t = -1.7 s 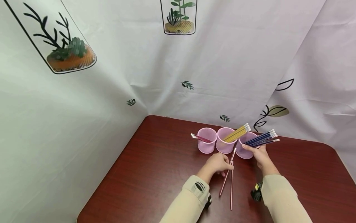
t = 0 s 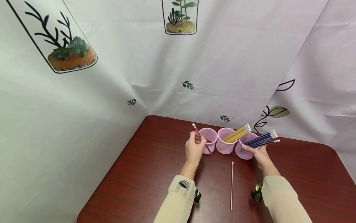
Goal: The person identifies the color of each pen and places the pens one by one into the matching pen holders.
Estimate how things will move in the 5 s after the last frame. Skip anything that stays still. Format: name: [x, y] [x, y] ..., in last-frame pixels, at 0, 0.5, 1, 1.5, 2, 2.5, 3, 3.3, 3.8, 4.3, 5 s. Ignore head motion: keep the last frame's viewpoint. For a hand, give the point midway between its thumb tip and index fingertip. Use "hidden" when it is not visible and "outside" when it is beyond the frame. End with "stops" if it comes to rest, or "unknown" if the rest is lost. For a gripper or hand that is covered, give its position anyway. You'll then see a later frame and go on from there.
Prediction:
red pencil with white eraser: [202, 139] [192, 133] [198, 138] [200, 140] [200, 139] hidden hidden hidden hidden hidden hidden
red pencil with white eraser: [232, 186] [232, 186] [232, 186] [232, 186] [232, 186] [232, 186] [232, 186] [232, 186] [232, 185] [230, 185] [229, 167]
left hand: [200, 138] [187, 133] [195, 138] [197, 140] [198, 140] [196, 141] [223, 168] [232, 180] [233, 181] [232, 180] [230, 164]

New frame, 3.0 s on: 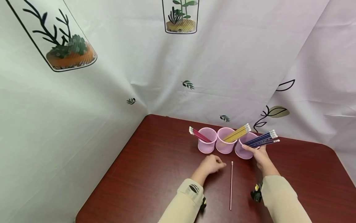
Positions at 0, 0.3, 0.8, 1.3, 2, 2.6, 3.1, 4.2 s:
red pencil with white eraser: [231, 185] [231, 185] [232, 185] [229, 185] [229, 167] [223, 153] [212, 137] hidden
left hand: [223, 168] [231, 180] [232, 180] [231, 180] [230, 164] [221, 145] [208, 132] unknown

